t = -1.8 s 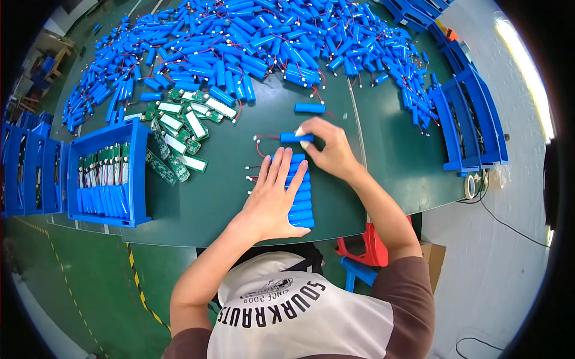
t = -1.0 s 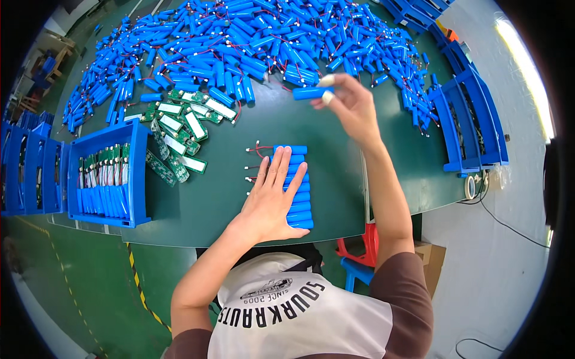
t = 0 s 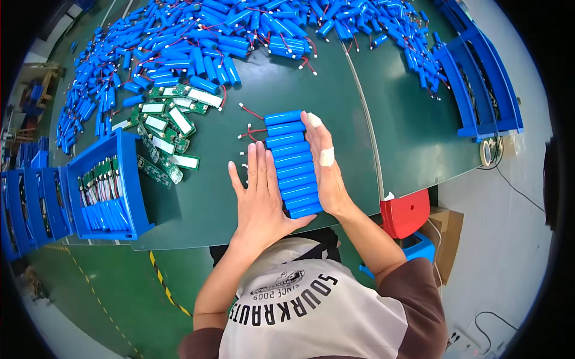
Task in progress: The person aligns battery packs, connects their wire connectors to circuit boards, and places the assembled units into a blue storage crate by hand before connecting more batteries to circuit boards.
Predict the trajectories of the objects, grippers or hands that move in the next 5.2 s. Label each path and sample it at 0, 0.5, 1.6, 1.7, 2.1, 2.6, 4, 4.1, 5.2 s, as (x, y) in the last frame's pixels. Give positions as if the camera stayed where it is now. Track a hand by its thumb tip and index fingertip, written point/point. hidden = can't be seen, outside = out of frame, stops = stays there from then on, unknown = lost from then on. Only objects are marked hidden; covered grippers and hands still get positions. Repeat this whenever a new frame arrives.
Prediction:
blue battery pack with wire lead: (305, 210) (323, 203) (323, 203) (323, 203) (323, 203) (335, 187) (337, 229) (338, 230) (345, 225)
blue battery pack with wire lead: (302, 201) (322, 186) stops
blue battery pack with wire lead: (299, 191) (321, 175) stops
blue battery pack with wire lead: (296, 181) (317, 157) stops
blue battery pack with wire lead: (295, 171) (316, 147) stops
blue battery pack with wire lead: (292, 161) (313, 136) stops
blue battery pack with wire lead: (286, 128) (303, 108) stops
blue battery pack with wire lead: (283, 118) (299, 99) stops
left hand: (311, 212)/(266, 150) (305, 215)/(267, 149) (290, 227)/(276, 186) (290, 225)/(275, 184) (319, 202)/(306, 161) (291, 187)/(299, 173) (326, 232)/(321, 215) (328, 228)/(326, 215) (344, 231)/(343, 220)
right hand: (329, 149)/(312, 113) (310, 95)/(285, 79) (287, 97)/(271, 115) (287, 96)/(270, 115) (302, 89)/(288, 98) (388, 106)/(357, 91) (314, 234)/(315, 219) (314, 234)/(315, 219) (316, 237)/(321, 226)

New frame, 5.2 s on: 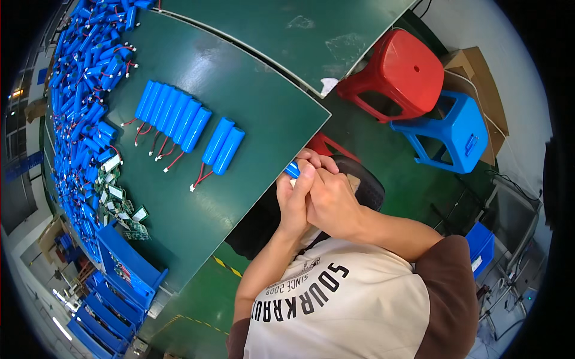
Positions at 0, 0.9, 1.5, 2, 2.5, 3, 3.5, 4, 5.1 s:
blue battery pack with wire lead: (294, 171) (299, 180) (295, 174) (306, 192) (287, 204) (272, 220) (256, 160) (232, 148) (226, 154)
blue battery pack with wire lead: (228, 151) (228, 151) (228, 151) (228, 151) (228, 151) (228, 151) (228, 151) (219, 140) (207, 151)
blue battery pack with wire lead: (218, 141) (218, 141) (218, 141) (218, 141) (218, 141) (218, 141) (218, 141) (208, 132) (195, 144)
left hand: (312, 171)/(312, 152) (312, 187)/(307, 151) (306, 184)/(303, 145) (324, 199)/(314, 166) (298, 210)/(282, 191) (291, 219)/(267, 200) (255, 172)/(244, 168) (246, 162)/(207, 150) (153, 169)/(120, 191)
right hand: (302, 189)/(296, 175) (295, 195)/(288, 166) (292, 190)/(285, 164) (299, 206)/(294, 190) (282, 219)/(268, 198) (266, 240)/(248, 207) (279, 149)/(267, 142) (262, 130)/(236, 108) (201, 109)/(166, 94)

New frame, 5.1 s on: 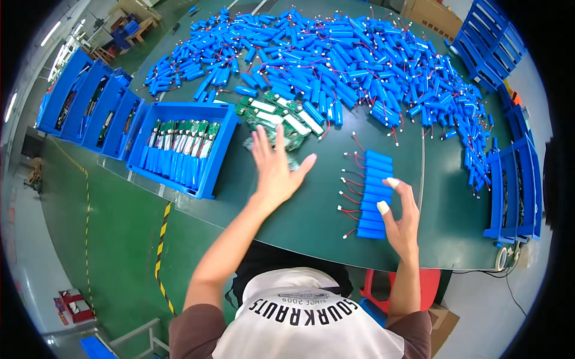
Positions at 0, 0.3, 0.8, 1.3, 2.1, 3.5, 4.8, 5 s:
blue battery pack with wire lead: (371, 233) (371, 233) (371, 233) (364, 235) (353, 236) hidden (331, 243) (331, 243)
blue battery pack with wire lead: (372, 225) (372, 225) (372, 225) (372, 225) (372, 225) (372, 225) (378, 215) (379, 215)
green circuit board with white strip: hidden hidden (241, 89) (287, 182) (303, 202) (304, 228) stops
left hand: (311, 160)/(276, 124) (263, 96)/(259, 87) (226, 92)/(230, 85) (284, 177)/(280, 182) (316, 229)/(316, 219) (294, 233)/(299, 225) (301, 158)/(306, 149) (302, 155)/(309, 147)
right hand: (385, 203)/(391, 179) (390, 214)/(397, 201) (392, 213)/(396, 207) (348, 236)/(349, 227) (324, 232)/(327, 225) (315, 233)/(317, 226) (353, 219)/(356, 212) (352, 219)/(353, 214)

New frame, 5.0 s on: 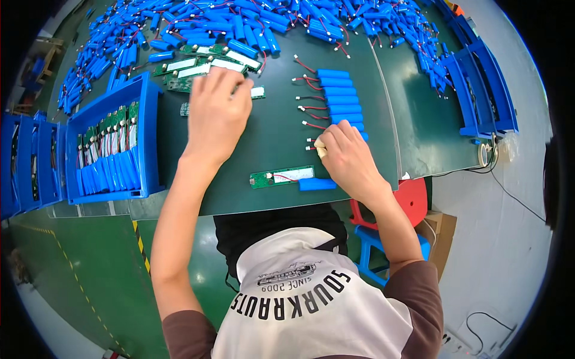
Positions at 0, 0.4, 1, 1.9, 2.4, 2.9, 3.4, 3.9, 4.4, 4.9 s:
blue battery pack with wire lead: (355, 136) (354, 138) (327, 159) hidden hidden (314, 160) stops
green circuit board with white strip: (225, 87) (259, 154) (258, 153) (270, 160) (268, 161) (276, 167) stops
green circuit board with white strip: (209, 110) (209, 110) (209, 110) (209, 110) (209, 110) (210, 110) (281, 144) (279, 146) (271, 157) (272, 156)
left hand: (244, 98)/(249, 87) (231, 157)/(227, 145) (287, 159)/(289, 150) (264, 173)/(263, 160) (265, 174)/(266, 160) (217, 127)/(221, 107) (280, 139)/(287, 131) (253, 144)/(253, 135) (259, 166)/(260, 153) (261, 168)/(263, 154)
right hand: (324, 150)/(324, 145) (322, 145)/(320, 139) (297, 160)/(295, 155) (285, 156)/(288, 154) (284, 163)/(281, 154) (333, 142)/(329, 132) (314, 132)/(310, 129) (290, 132)/(291, 127) (284, 156)/(281, 150) (283, 152)/(283, 149)

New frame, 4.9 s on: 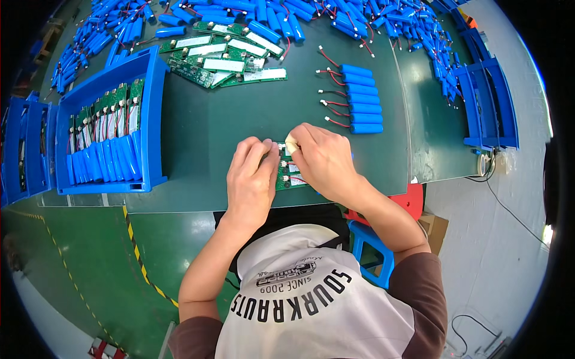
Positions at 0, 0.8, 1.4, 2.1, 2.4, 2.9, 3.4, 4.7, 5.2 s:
blue battery pack with wire lead: (367, 128) (367, 128) (370, 118) hidden hidden hidden hidden (332, 147) (332, 147)
green circuit board with white strip: (257, 76) (257, 76) (275, 113) (285, 131) (286, 135) (286, 137) (286, 138) (295, 139) (295, 139)
green circuit board with white strip: hidden hidden hidden hidden hidden hidden hidden (264, 76) (304, 109)
left hand: (273, 161)/(277, 147) (271, 160)/(274, 147) (282, 141)/(289, 117) (269, 150)/(274, 129) (268, 160)/(274, 131) (269, 159)/(277, 135) (270, 158)/(277, 134) (263, 98)/(266, 88) (284, 112)/(282, 95)
right hand: (297, 147)/(297, 143) (293, 154)/(290, 143) (336, 124)/(336, 117) (296, 129)/(296, 124) (300, 132)/(297, 127) (299, 136)/(296, 131) (300, 140)/(301, 133) (337, 111)/(337, 105) (312, 115)/(313, 109)

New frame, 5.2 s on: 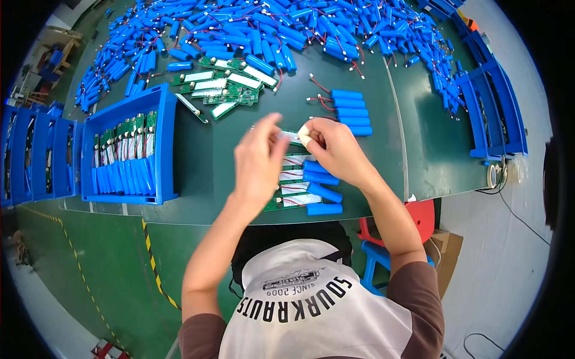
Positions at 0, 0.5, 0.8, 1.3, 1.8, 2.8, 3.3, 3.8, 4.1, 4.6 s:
green circuit board with white strip: (287, 137) (276, 147) (275, 148) (273, 150) (281, 154) stops
green circuit board with white strip: (191, 108) (191, 108) (191, 108) (191, 108) (193, 105) (277, 135) (282, 142) (280, 143) (280, 143) (285, 139)
left hand: (280, 138)/(277, 122) (266, 161)/(270, 148) (266, 164)/(271, 147) (265, 165)/(270, 146) (199, 123)/(203, 111) (266, 146)/(268, 131) (264, 158)/(269, 136) (267, 156)/(271, 138) (267, 154)/(272, 140) (220, 121)/(219, 110)
right hand: (307, 140)/(307, 134) (292, 142)/(293, 142) (290, 141)/(291, 139) (291, 150)/(286, 142) (330, 124)/(328, 119) (291, 134)/(290, 128) (294, 138)/(292, 130) (292, 140)/(288, 132) (289, 141)/(285, 133) (324, 112)/(322, 103)

